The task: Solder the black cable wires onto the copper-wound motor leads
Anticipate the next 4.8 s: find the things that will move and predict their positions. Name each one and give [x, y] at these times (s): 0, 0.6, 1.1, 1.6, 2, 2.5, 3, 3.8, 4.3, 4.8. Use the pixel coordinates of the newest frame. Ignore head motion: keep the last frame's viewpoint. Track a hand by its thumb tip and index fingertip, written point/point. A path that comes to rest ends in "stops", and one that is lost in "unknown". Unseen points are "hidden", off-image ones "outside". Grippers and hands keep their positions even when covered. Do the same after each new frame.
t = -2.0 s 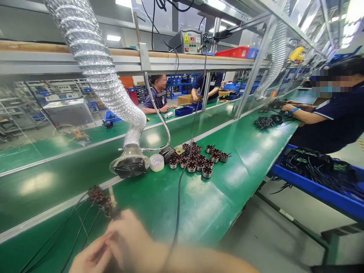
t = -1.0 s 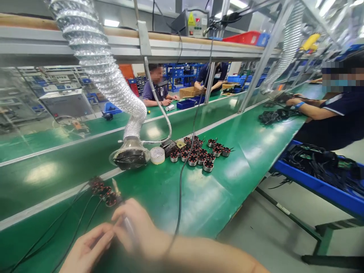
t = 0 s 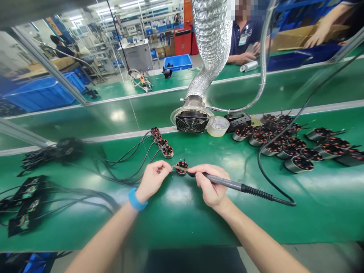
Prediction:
grey soldering iron: [219, 180] [218, 174] [204, 169] [189, 164] [183, 168] [183, 167] [201, 171] [216, 176] [216, 174] [199, 173]
copper-wound motor: [181, 168] [181, 168] [181, 168] [181, 167] [172, 170] stops
right hand: [198, 172]/[189, 175] [199, 166]/[190, 169] [193, 160]/[188, 153] [181, 172]/[180, 152] [172, 174]/[172, 154] [176, 167]/[170, 157] [188, 163]/[183, 157] [196, 167]/[188, 172] [199, 165]/[191, 168] [186, 165]/[180, 162]

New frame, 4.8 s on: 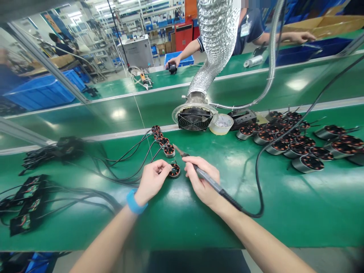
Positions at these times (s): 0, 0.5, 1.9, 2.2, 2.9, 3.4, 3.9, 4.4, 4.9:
grey soldering iron: [203, 174] [184, 172] [217, 176] [214, 176] [215, 174] [186, 167] [188, 162] [182, 168] [182, 168]
copper-wound motor: [175, 171] [169, 170] [174, 170] [174, 170] [174, 170] [174, 170] [181, 164] [172, 169] [174, 169]
left hand: [172, 166]/[171, 172] [170, 171]/[173, 168] [171, 162]/[174, 166] [170, 162]/[174, 166] [170, 162]/[174, 165] [170, 162]/[173, 165] [169, 161]/[170, 167] [177, 173]/[174, 170] [175, 172]/[170, 180]
right hand: [189, 165]/[182, 161] [178, 169]/[168, 161] [197, 166]/[190, 170] [193, 166]/[187, 171] [197, 163]/[191, 164] [173, 177]/[178, 153] [184, 170]/[178, 154] [190, 173]/[173, 164] [193, 173]/[174, 162]

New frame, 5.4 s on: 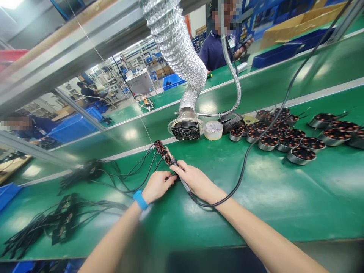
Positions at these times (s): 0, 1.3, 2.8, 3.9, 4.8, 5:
grey soldering iron: [180, 174] [181, 171] [184, 168] [185, 168] [202, 164] [212, 161]
copper-wound motor: [173, 175] [179, 174] [178, 170] stops
thin solder wire: [142, 121] [142, 121] [142, 121] [148, 121] [134, 132] [159, 128]
left hand: [176, 177]/[173, 185] [176, 177]/[172, 180] [175, 167]/[170, 175] [170, 174]/[169, 173] [184, 168]/[185, 163] [186, 177]/[180, 160]
right hand: [189, 177]/[171, 169] [187, 176]/[172, 165] [177, 176]/[175, 161] [177, 173]/[176, 159] [194, 157]/[193, 156] [203, 151]/[202, 150]

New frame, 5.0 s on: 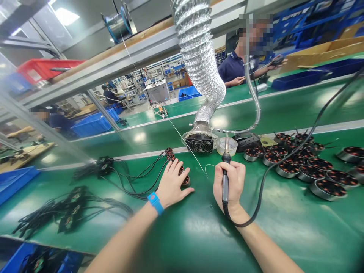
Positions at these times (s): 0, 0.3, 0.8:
copper-wound motor: [185, 180] [183, 181] [170, 169]
left hand: [195, 190]/[191, 171] [191, 188]/[186, 177] [176, 176]/[173, 152]

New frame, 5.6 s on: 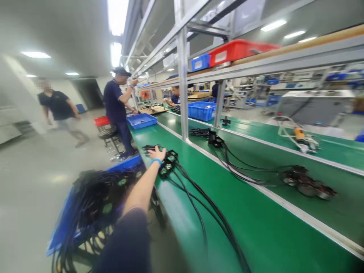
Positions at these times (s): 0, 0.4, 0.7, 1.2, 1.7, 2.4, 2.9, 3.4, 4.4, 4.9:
black cable harness: [169, 165] [180, 156] [179, 159] [194, 174] [203, 183] [273, 227] outside [248, 234] [201, 184] [208, 188]
left hand: [165, 149]/[158, 146] [172, 143]/[168, 141] [172, 160]/[171, 148] [236, 246]/[246, 236] [266, 267]/[266, 264] unknown

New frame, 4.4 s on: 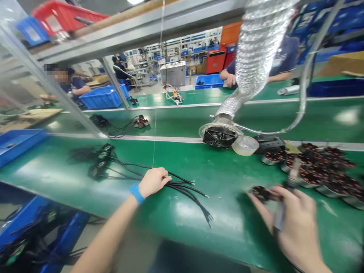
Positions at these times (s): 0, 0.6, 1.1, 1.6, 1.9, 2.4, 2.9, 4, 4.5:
grey soldering iron: hidden [218, 178] [216, 177] [217, 176] [235, 181] [352, 211] [341, 207] [226, 176] [222, 176]
black cable harness: [114, 167] [122, 165] stops
copper-wound motor: hidden [205, 178] [204, 181] [205, 179] [213, 180] [202, 178] [198, 173] stops
left hand: [171, 177]/[166, 182] [201, 174]/[191, 180] [202, 169]/[200, 170] [198, 173]/[195, 174] [191, 168]/[188, 168] [202, 186]/[201, 174] [205, 177]/[197, 174] [199, 178]/[199, 173] [199, 178]/[198, 174]

